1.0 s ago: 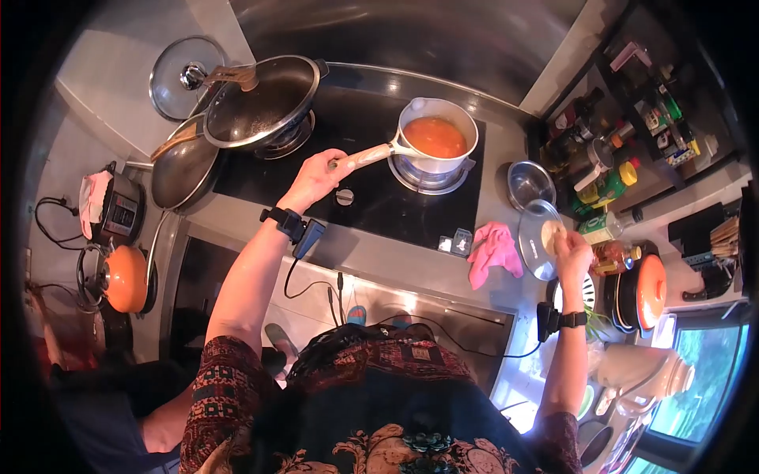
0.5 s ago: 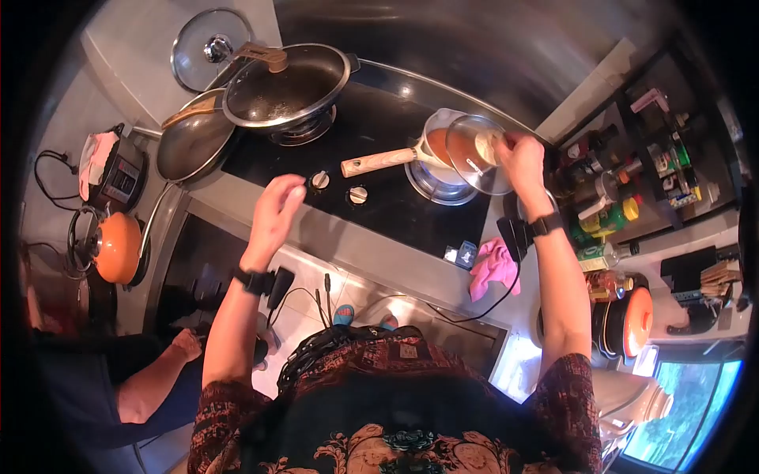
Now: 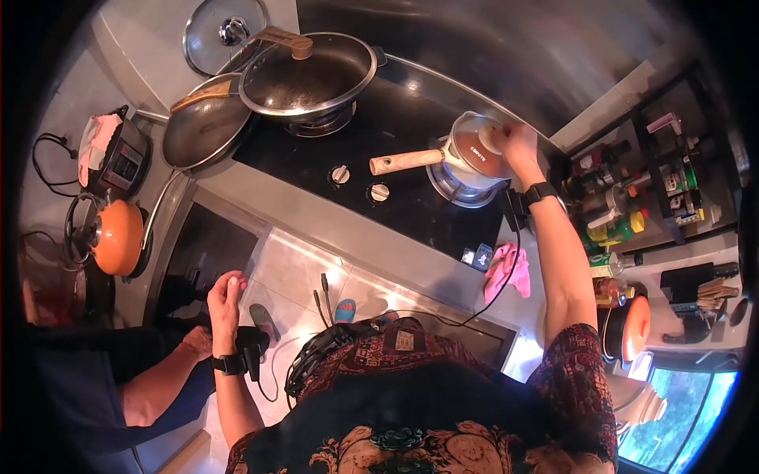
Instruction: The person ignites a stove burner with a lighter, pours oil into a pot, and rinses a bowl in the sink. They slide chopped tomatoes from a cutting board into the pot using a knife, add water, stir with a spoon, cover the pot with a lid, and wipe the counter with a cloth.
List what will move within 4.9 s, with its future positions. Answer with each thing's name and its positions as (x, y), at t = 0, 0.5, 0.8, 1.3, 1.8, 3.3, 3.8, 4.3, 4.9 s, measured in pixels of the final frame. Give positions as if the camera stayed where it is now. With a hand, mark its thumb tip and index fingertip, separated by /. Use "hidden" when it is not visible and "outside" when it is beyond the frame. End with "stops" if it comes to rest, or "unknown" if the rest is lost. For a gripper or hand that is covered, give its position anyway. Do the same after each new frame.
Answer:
pink cloth: (506, 271) (506, 271) (506, 271) (499, 266) (460, 241) (528, 341) stops
metal spoon with dark handle: hidden hidden hidden hidden hidden (495, 459) (495, 459) (497, 460) outside
left hand: (235, 276)/(242, 275) (260, 254)/(265, 251) (263, 252)/(268, 250) (353, 249)/(355, 243) (377, 271)/(373, 261) (456, 382)/(464, 376) outside/(496, 471) (484, 471)/(493, 465) outside
right hand: (496, 130)/(503, 135) (493, 127)/(501, 134) (514, 193)/(522, 188) (503, 267)/(507, 253) (459, 261)/(459, 257) outside outside outside outside

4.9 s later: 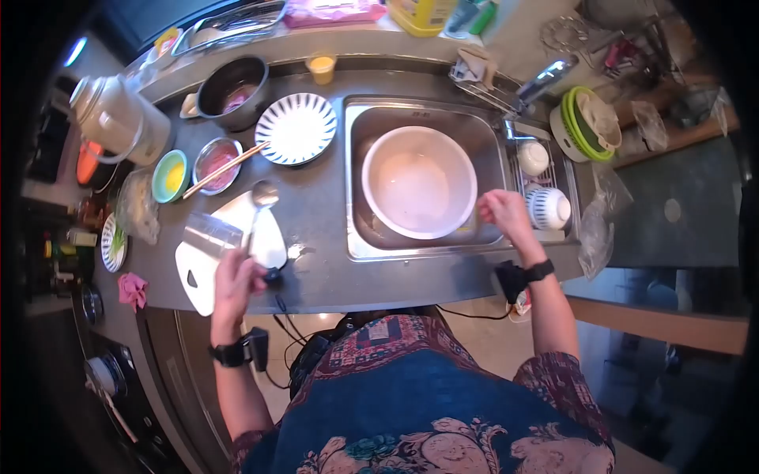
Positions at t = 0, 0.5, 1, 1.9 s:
metal spoon with dark handle: (255, 220) (281, 206) (261, 215) (195, 259)
left hand: (251, 259)/(253, 256) (275, 232)/(277, 237) (260, 239)/(268, 244) (196, 278)/(204, 280)
right hand: (487, 196)/(480, 204) (521, 149)/(532, 140) (515, 144)/(519, 133) (325, 135)/(324, 142)

